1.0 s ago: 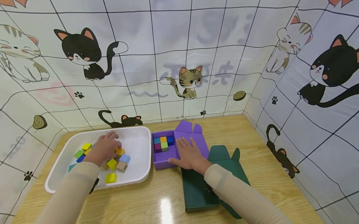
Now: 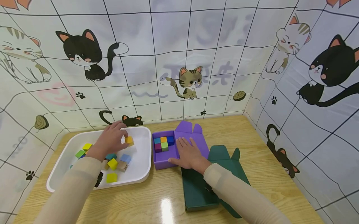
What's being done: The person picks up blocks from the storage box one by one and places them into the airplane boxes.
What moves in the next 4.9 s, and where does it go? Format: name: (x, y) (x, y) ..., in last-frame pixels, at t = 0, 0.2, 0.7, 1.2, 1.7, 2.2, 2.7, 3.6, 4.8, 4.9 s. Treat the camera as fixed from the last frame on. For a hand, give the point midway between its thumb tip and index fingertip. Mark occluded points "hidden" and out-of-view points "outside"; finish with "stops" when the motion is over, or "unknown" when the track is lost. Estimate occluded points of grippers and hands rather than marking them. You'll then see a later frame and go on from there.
orange block: (130, 141) (137, 139) (156, 136) (168, 141) (171, 143) stops
left hand: (130, 142) (137, 140) (157, 138) (168, 141) (173, 144) (173, 143) (173, 142) (130, 146) (128, 157) (128, 156)

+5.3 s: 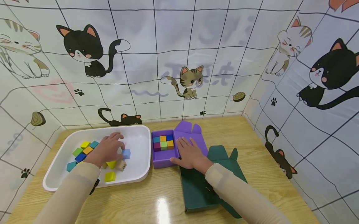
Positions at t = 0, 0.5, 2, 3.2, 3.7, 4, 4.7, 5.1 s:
light blue block: (126, 154) (127, 153) (160, 148) (159, 151) stops
left hand: (126, 155) (128, 154) (161, 146) (157, 142) (133, 142) (124, 155) (125, 165) (125, 165)

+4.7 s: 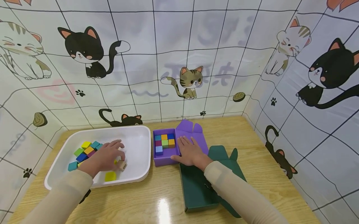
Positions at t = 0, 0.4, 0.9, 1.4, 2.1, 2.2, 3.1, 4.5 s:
plain wooden block: (122, 165) (122, 165) (125, 152) (137, 141) (161, 141) (163, 142) (167, 147) (166, 149)
left hand: (125, 165) (125, 165) (127, 155) (139, 142) (164, 142) (166, 143) (167, 148) (162, 143)

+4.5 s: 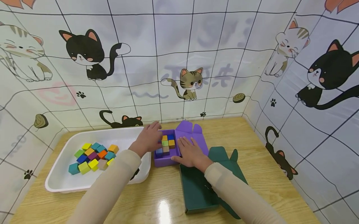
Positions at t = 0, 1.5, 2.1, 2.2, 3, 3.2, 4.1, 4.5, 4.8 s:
yellow block: (111, 162) (113, 164) (113, 164) (114, 164) (129, 146) (140, 143) (171, 144) (173, 146) (173, 147)
left hand: (163, 144) (112, 165) (112, 165) (112, 164) (129, 147) (140, 143) (171, 144) (173, 147) (173, 148)

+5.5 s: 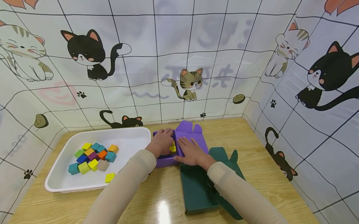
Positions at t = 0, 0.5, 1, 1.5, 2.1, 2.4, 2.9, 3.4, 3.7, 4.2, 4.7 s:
orange block: (113, 149) (113, 149) (113, 149) (113, 149) (113, 149) (113, 149) (115, 148) (115, 148) (116, 146) (128, 138) (150, 136)
left hand: (172, 148) (165, 140) (136, 138) (114, 146) (115, 147) (116, 149) (115, 148) (113, 150) (114, 146) (128, 139) (150, 138)

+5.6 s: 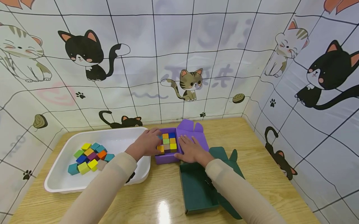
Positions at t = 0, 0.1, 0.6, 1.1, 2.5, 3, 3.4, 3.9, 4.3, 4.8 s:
teal block: (109, 157) (109, 157) (109, 157) (109, 157) (109, 157) (111, 159) (111, 159) (116, 148) (131, 140) (158, 139)
left hand: (161, 151) (161, 151) (160, 153) (161, 149) (110, 159) (112, 161) (112, 161) (116, 150) (132, 142) (159, 140)

